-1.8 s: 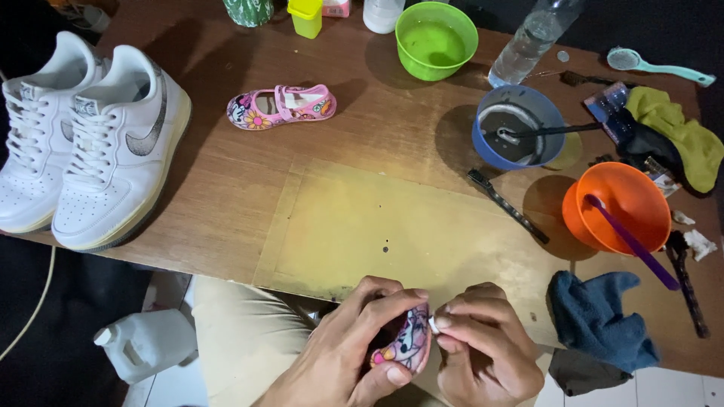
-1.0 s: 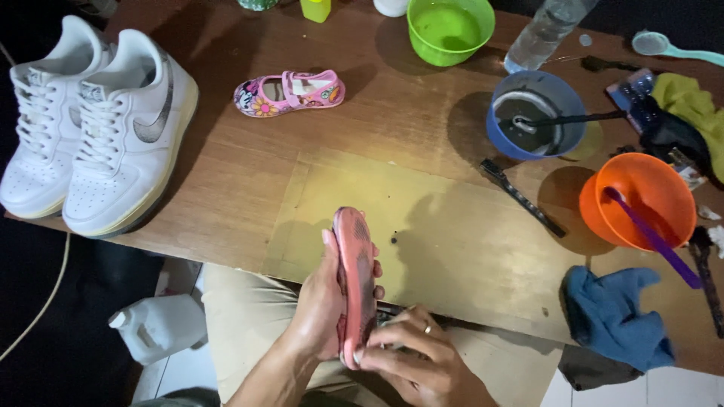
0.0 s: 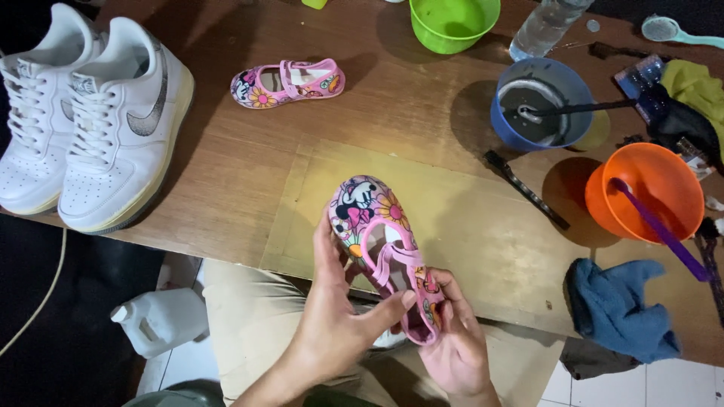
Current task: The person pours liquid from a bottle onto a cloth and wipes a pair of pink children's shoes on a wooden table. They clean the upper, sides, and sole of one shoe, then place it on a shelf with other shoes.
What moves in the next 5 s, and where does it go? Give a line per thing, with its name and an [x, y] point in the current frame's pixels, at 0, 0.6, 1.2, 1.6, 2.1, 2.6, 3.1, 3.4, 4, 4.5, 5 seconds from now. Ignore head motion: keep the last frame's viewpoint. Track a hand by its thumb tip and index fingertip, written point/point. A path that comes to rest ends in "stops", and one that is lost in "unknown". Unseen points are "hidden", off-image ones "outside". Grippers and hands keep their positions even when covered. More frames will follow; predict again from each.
pink cartoon-print child's shoe: [387, 256] [399, 261] [407, 298] [412, 280] [343, 206] [305, 143] [306, 137] [306, 129] [311, 154] [279, 149] [278, 158]
pink cartoon-print child's shoe: [287, 84] [287, 84] [287, 84] [287, 84] [287, 84] [287, 84] [287, 84] [287, 84] [332, 124] [323, 154] [322, 161]
small white cleaning wad: hidden hidden hidden hidden [466, 246] [477, 233] [473, 242] [473, 243] stops
left hand: [408, 292]/[342, 205] [393, 296]/[340, 197] [368, 260]/[360, 235] [347, 242]/[351, 224] [281, 195]/[289, 189] [243, 140]/[236, 111] [271, 155]/[289, 124] [280, 120]/[288, 97] [303, 136]/[333, 132] [346, 210]/[325, 185] [333, 229]/[319, 196]
right hand: [445, 311]/[423, 276] [453, 313]/[430, 281] [467, 319]/[440, 295] [487, 295]/[450, 276] [475, 260]/[466, 241] [482, 239]/[481, 227] [481, 250]/[478, 235] stops

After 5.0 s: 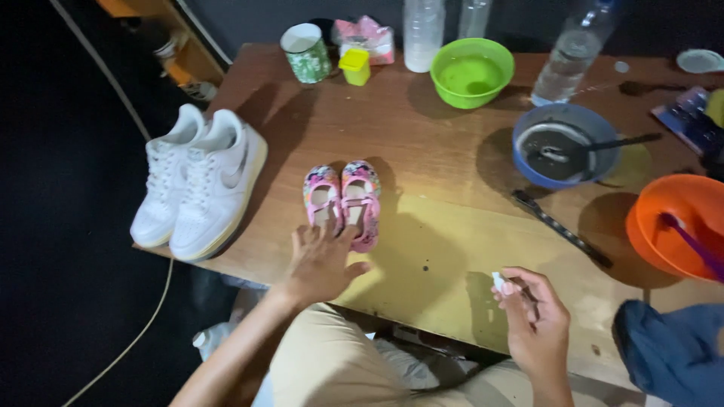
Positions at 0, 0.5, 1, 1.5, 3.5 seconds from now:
pink cartoon-print child's shoe: [322, 201] [315, 184] [327, 223] [339, 210] hidden
pink cartoon-print child's shoe: [361, 203] [363, 204] [360, 199] [371, 168] hidden
left hand: [367, 262]/[356, 233] [357, 202]/[339, 210] [335, 194]/[331, 187] [330, 166]/[334, 148] unknown

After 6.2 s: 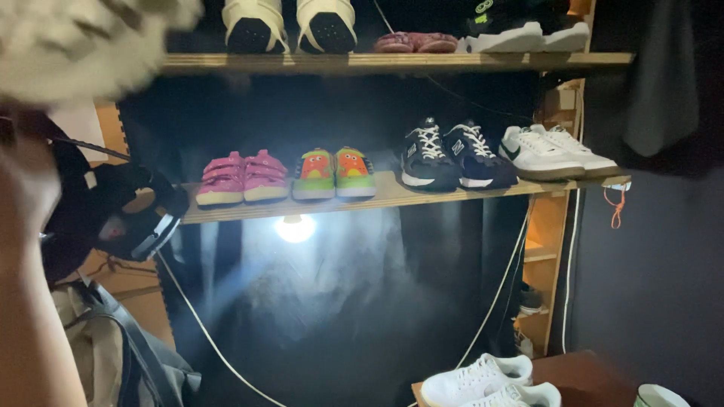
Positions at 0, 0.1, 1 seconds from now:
cream chunky sandal: [79, 43] [117, 67] outside
left hand: [39, 121]/[42, 103] [62, 130]/[26, 94] outside

